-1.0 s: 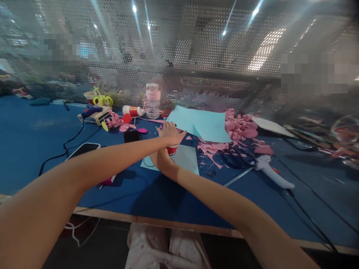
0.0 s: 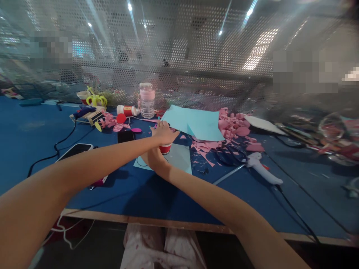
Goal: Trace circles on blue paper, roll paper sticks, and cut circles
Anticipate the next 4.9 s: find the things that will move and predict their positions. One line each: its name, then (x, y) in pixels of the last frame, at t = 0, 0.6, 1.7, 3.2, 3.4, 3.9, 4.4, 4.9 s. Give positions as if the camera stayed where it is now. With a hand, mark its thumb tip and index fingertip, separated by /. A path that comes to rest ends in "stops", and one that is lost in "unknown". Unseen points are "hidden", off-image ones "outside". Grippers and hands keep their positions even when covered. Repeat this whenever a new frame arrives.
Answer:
white marker with black end: hidden (150, 153) (180, 165) (173, 155) (177, 149) (177, 153) (178, 153) (194, 154)
red and white paper cup: (165, 147) (165, 147) (164, 147) (153, 133) (152, 139) (155, 150) (154, 153) (153, 154)
light blue paper with traced circles: (170, 158) (170, 158) (170, 158) (167, 146) (161, 150) (163, 150) (162, 153) (163, 150)
left hand: (179, 131)/(168, 124) (179, 131)/(167, 123) (178, 134)/(167, 126) (165, 120)/(148, 106) (165, 127)/(148, 113) (167, 140)/(154, 129) (173, 144)/(164, 133) (169, 145)/(162, 138)
right hand: (145, 151)/(142, 147) (146, 156)/(147, 156) (177, 167)/(172, 163) (163, 160)/(169, 150) (166, 153)/(170, 141) (168, 161)/(169, 146) (169, 161)/(169, 148) (190, 148)/(184, 149)

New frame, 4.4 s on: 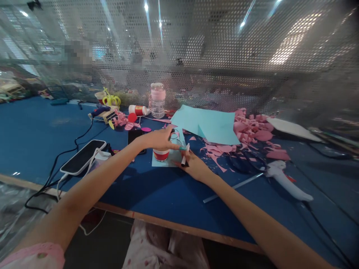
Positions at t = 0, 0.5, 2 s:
white marker with black end: (186, 155) (203, 158) (172, 168)
right hand: (176, 162)/(178, 149) (198, 150)/(192, 151) (165, 166)/(166, 169)

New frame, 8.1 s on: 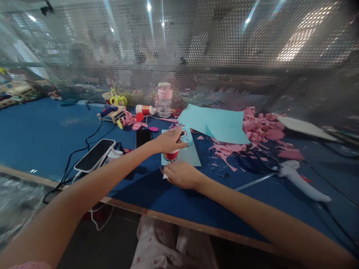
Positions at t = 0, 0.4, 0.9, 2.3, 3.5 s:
white marker with black end: (165, 176) (203, 156) (193, 163) (182, 180) (202, 159)
red and white paper cup: (171, 153) (173, 146) (182, 145) (181, 154) (180, 155)
light blue paper with traced circles: (181, 150) (181, 149) (171, 154) (172, 151) (172, 151)
left hand: (187, 144)/(186, 134) (178, 150)/(176, 135) (188, 148)/(183, 133) (198, 151)/(191, 143) (191, 144)/(194, 142)
right hand: (166, 174)/(165, 171) (204, 160)/(197, 158) (188, 168)/(185, 159) (181, 179)/(177, 174) (193, 161)/(195, 163)

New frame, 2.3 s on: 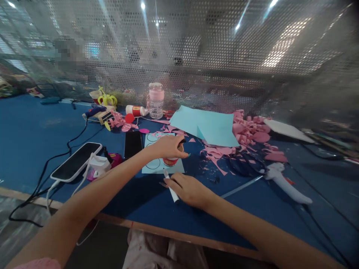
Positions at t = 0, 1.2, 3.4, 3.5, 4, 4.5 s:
white marker with black end: (171, 187) (192, 164) hidden (142, 142) (142, 143) (213, 123)
left hand: (188, 155)/(182, 146) (181, 147)/(185, 145) (189, 152)/(184, 142) stops
right hand: (169, 186)/(166, 180) (183, 165)/(185, 168) unknown

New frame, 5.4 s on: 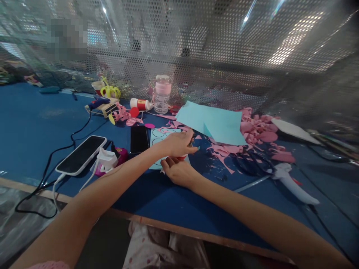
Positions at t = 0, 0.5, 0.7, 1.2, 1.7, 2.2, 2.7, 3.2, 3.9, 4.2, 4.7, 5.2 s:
white marker with black end: (163, 169) (172, 180) (190, 171) (197, 155) (196, 148) (198, 141) (199, 134) (250, 141) (229, 152) (222, 154) (207, 161) (220, 139)
red and white paper cup: (178, 155) (178, 157) (178, 157) (179, 157) (178, 157) (179, 158) (180, 157) (197, 142) (190, 135) (190, 135) (190, 135) (193, 131)
left hand: (196, 149)/(192, 141) (196, 149)/(193, 140) (197, 148)/(193, 140) (197, 142)/(193, 141) (196, 142)/(197, 134) (200, 143)/(200, 132) (198, 154)/(198, 131) (202, 130)/(194, 116) (195, 154)/(194, 153) (192, 155)/(191, 154) (190, 160)/(191, 163) (190, 175)/(198, 139)
right hand: (167, 166)/(162, 163) (173, 176)/(170, 173) (183, 172)/(180, 172) (194, 154)/(197, 157) (194, 145)/(195, 146) (185, 137)/(189, 142) (196, 130)/(198, 134) (252, 137)/(245, 141) (237, 148)/(229, 152) (227, 151)/(222, 153) (210, 162)/(213, 170) (228, 145)/(225, 154)

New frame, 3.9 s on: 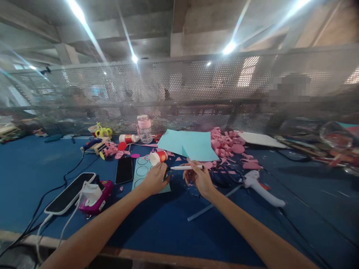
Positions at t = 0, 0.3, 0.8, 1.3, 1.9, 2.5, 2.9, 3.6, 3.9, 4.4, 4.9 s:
white marker with black end: (186, 167) (183, 170) (177, 179) (185, 158) (185, 166) (192, 165) (191, 156) (205, 155) (201, 156) (194, 157) (203, 154)
red and white paper cup: (159, 158) (159, 158) (159, 158) (158, 155) (154, 143) (149, 144) stops
light blue paper with traced circles: (150, 173) (150, 173) (150, 173) (150, 173) (143, 154) (156, 188) (156, 188) (156, 188) (148, 189) (149, 182) (164, 154)
blank light blue paper sheet: (192, 144) (192, 144) (192, 144) (192, 144) (192, 144) (191, 144) (180, 140) (175, 155) (177, 179) (178, 179) (178, 167)
left hand: (168, 174)/(167, 174) (166, 175)/(165, 175) (164, 181)/(164, 183) (165, 194)/(167, 161) (150, 156)/(159, 145) (185, 157)/(198, 152) (180, 149)/(179, 151) (156, 160)/(156, 160) (153, 166)/(148, 162) (149, 165)/(145, 154) (144, 144)/(133, 134)
right hand: (189, 163)/(187, 168) (185, 167)/(185, 169) (178, 179)/(184, 187) (191, 162)/(193, 170) (187, 167)/(189, 170) (192, 169)/(193, 169) (196, 162)/(193, 165) (202, 155)/(193, 155) (188, 166)/(195, 165) (187, 172)/(199, 170) (192, 164)/(205, 166)

